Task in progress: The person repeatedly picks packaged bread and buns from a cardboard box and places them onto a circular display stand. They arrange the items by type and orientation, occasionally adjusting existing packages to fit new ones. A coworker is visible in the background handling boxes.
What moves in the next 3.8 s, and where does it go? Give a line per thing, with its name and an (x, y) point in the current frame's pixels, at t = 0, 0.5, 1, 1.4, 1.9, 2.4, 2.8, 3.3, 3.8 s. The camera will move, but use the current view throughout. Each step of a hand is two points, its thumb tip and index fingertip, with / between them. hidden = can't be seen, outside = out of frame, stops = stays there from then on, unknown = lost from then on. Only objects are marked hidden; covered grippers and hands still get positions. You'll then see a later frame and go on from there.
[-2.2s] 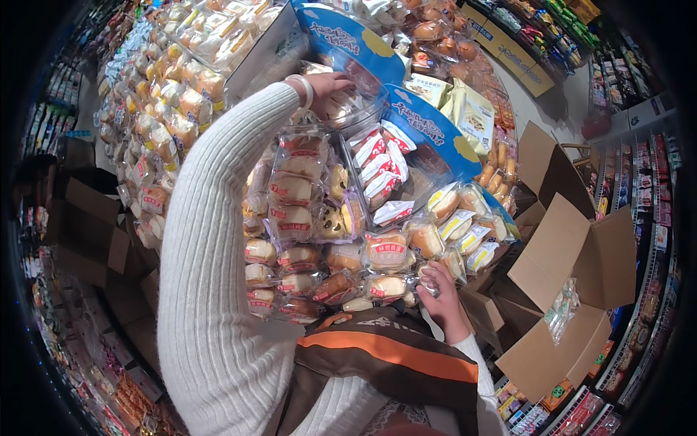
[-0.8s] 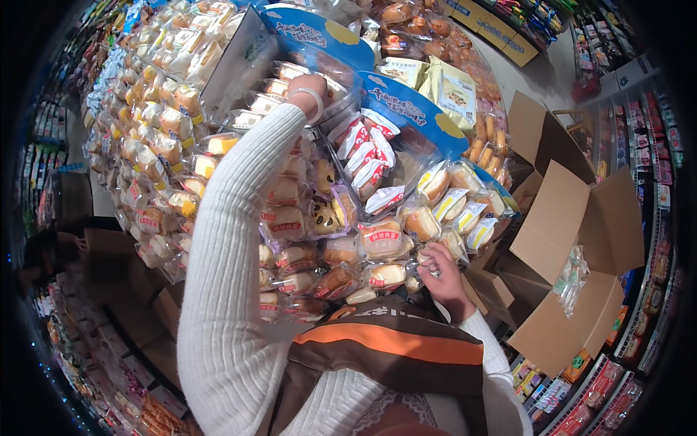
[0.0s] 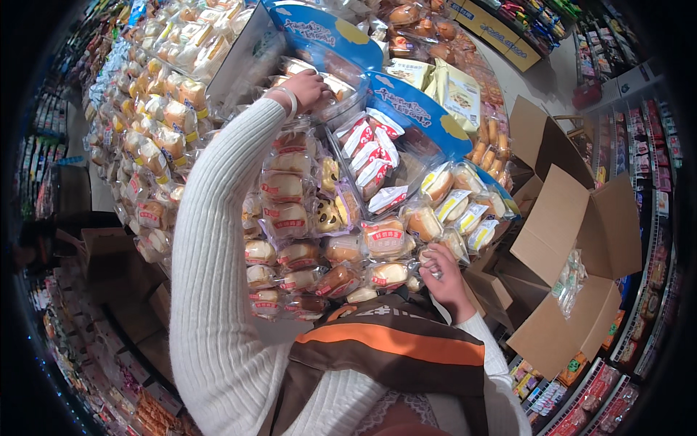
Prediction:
green-label bread packet: hidden hidden hidden (539, 252) (535, 255) (560, 282) (445, 271) (291, 97) (291, 105)
left hand: (318, 101)/(327, 96) (309, 105)/(318, 86) (259, 194)/(259, 181) (292, 265)/(292, 254) (310, 297)/(308, 286) (453, 289)/(470, 238) (422, 277)/(440, 233) (287, 110)/(295, 84) (290, 119)/(301, 103)
right hand: (422, 270)/(426, 254) (422, 276)/(426, 258) (536, 336)/(540, 305) (538, 265)/(544, 257) (534, 244)/(531, 247) (579, 295)/(563, 261) (491, 303)/(499, 259) (478, 286)/(477, 264) (464, 286)/(459, 271)

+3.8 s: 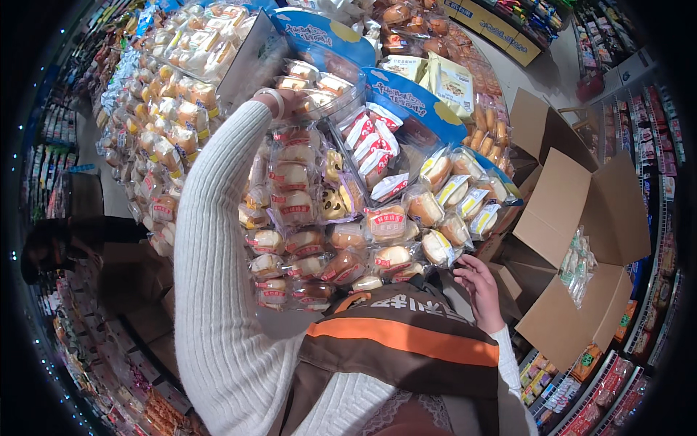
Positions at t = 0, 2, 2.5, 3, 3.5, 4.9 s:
large open cardboard box: (578, 255) (578, 255) (573, 255) (569, 278) (556, 275) (568, 271)
green-label bread packet: (296, 105) (306, 80) hidden hidden hidden hidden
pair of green-label bread packets: hidden hidden (601, 325) (601, 325) (601, 325) (565, 308)
left hand: (296, 117)/(306, 103) (303, 83)/(308, 77) (298, 235)/(302, 220) (515, 262)/(502, 250) (532, 280)/(558, 260) (530, 307)/(554, 281)
right hand: (469, 271)/(464, 257) (482, 274)/(482, 257) (544, 298)/(555, 294) (529, 281)/(537, 278) (558, 303)/(553, 308) (534, 290)/(543, 287)

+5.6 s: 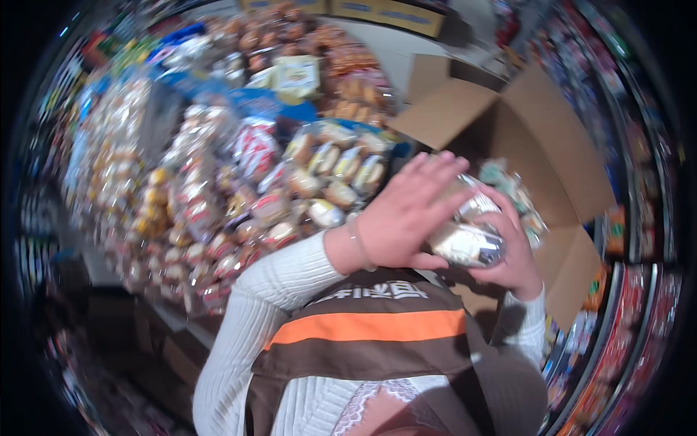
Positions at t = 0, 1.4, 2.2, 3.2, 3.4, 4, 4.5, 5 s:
pair of green-label bread packets: (468, 227) (175, 118) (225, 108) (219, 111) (213, 113) stops
green-label bread packet: hidden hidden hidden hidden hidden (489, 223) (489, 223) (472, 214)
left hand: (438, 258)/(472, 188) (175, 135)/(163, 96) (228, 108)/(209, 94) (197, 109)/(206, 110) (188, 108)/(197, 109) (296, 237)/(303, 228) (399, 247)/(408, 234) (381, 253)/(386, 237)
right hand: (469, 267)/(478, 221) (342, 207)/(346, 180) (340, 233)/(341, 210) (346, 239)/(346, 214) (344, 244)/(346, 219) (465, 246)/(479, 238) (469, 228)/(472, 192) (455, 232)/(454, 203)

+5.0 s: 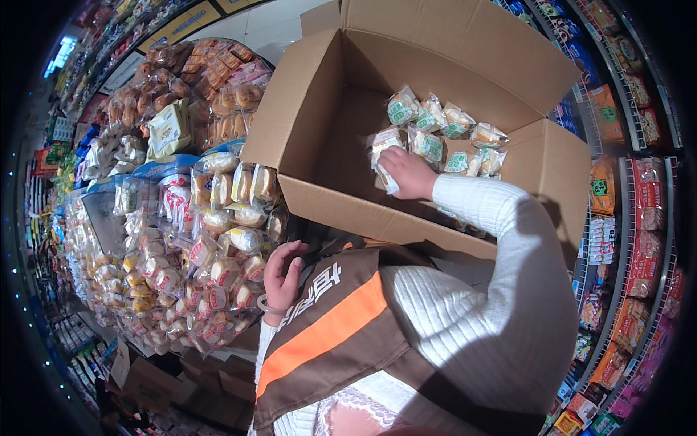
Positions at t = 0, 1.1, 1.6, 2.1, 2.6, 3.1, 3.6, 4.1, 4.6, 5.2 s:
green-label bread packet: (389, 174) (267, 233) (263, 238) (200, 268) (196, 295) (192, 315) (170, 295) (111, 244) (126, 219) (134, 217)
green-label bread packet: (387, 143) (368, 125) (347, 185) (264, 251) (230, 287) (221, 295) (194, 284) (119, 236) (135, 214) (143, 214)
left hand: (297, 260)/(296, 243) (268, 236)/(265, 209) (274, 240)/(269, 213) (238, 258)/(194, 243) (209, 296)/(196, 270) (205, 313)/(220, 282) (207, 301)/(186, 251) (127, 248)/(95, 228) (135, 228)/(118, 197) (142, 222)/(124, 197)
right hand: (394, 191)/(380, 160) (382, 121)/(360, 122) (368, 194)/(325, 169) (283, 242)/(252, 230) (241, 286)/(220, 272) (222, 303)/(205, 255) (192, 297)/(181, 255) (226, 245)/(223, 221) (250, 238)/(247, 221) (252, 231)/(252, 219)

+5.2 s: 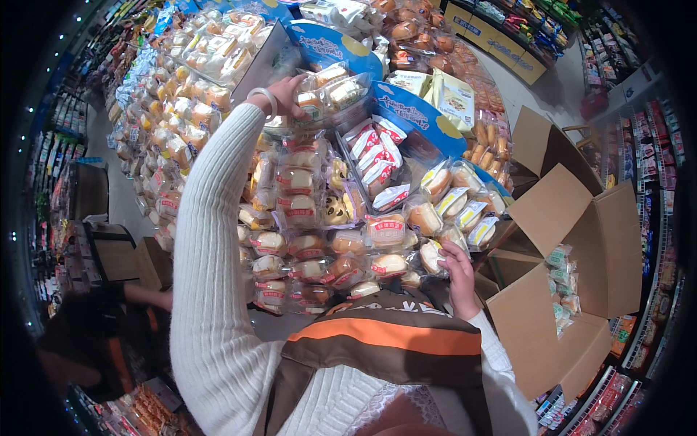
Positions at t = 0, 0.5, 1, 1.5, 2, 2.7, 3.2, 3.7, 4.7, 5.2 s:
green-label bread packet: (304, 106) (304, 105) (305, 99) (281, 99) (293, 94) stops
green-label bread packet: (309, 112) (309, 113) (309, 106) (282, 107) (305, 110) stops
green-label bread packet: hidden hidden hidden (556, 316) (556, 316) (544, 310) (538, 313) (573, 299) (453, 311) (427, 292)
left hand: (304, 119)/(305, 75) (320, 96)/(296, 74) (298, 120)/(297, 70) (289, 86)/(284, 65) (323, 172)/(323, 149) (407, 299)/(414, 289) (412, 294)/(417, 285) (410, 301)/(413, 290) (463, 290)/(468, 267) (422, 309)/(435, 252)
right hand: (449, 257)/(445, 243) (442, 262)/(440, 248) (446, 267)/(444, 253) (444, 274)/(444, 255) (604, 324)/(606, 313) (547, 307)/(554, 304) (533, 310)/(543, 304) (566, 299)/(579, 287) (461, 334)/(476, 276) (469, 269)/(465, 234)

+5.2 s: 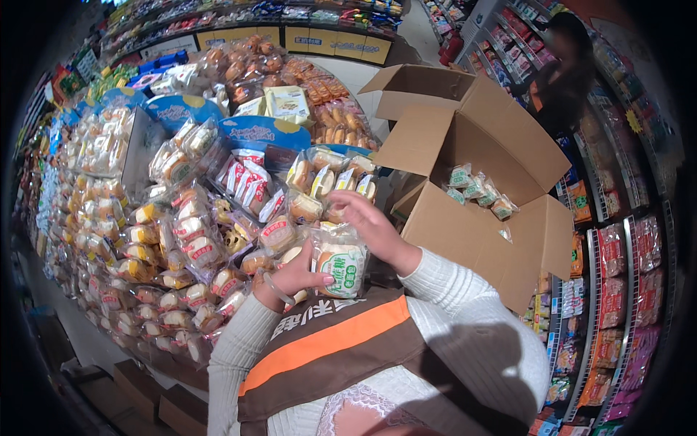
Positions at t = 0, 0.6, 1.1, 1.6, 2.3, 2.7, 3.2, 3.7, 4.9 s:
green-label bread packet: (339, 265) (315, 257) (251, 226) (152, 127) (163, 126) (156, 132) (139, 110) (145, 154) (154, 165)
left hand: (331, 275)/(326, 229) (302, 271)/(314, 238) (243, 237)/(219, 209) (159, 139)/(143, 98) (177, 132)/(151, 111) (166, 129)/(142, 118) (145, 112)/(130, 101) (142, 146)/(143, 132) (158, 154)/(147, 154)
right hand: (341, 214)/(330, 194) (317, 261)/(315, 224) (325, 251)/(321, 201) (340, 253)/(335, 222) (341, 261)/(339, 236) (337, 261)/(336, 237) (339, 261)/(337, 238) (339, 261)/(336, 240) (337, 265)/(332, 246)

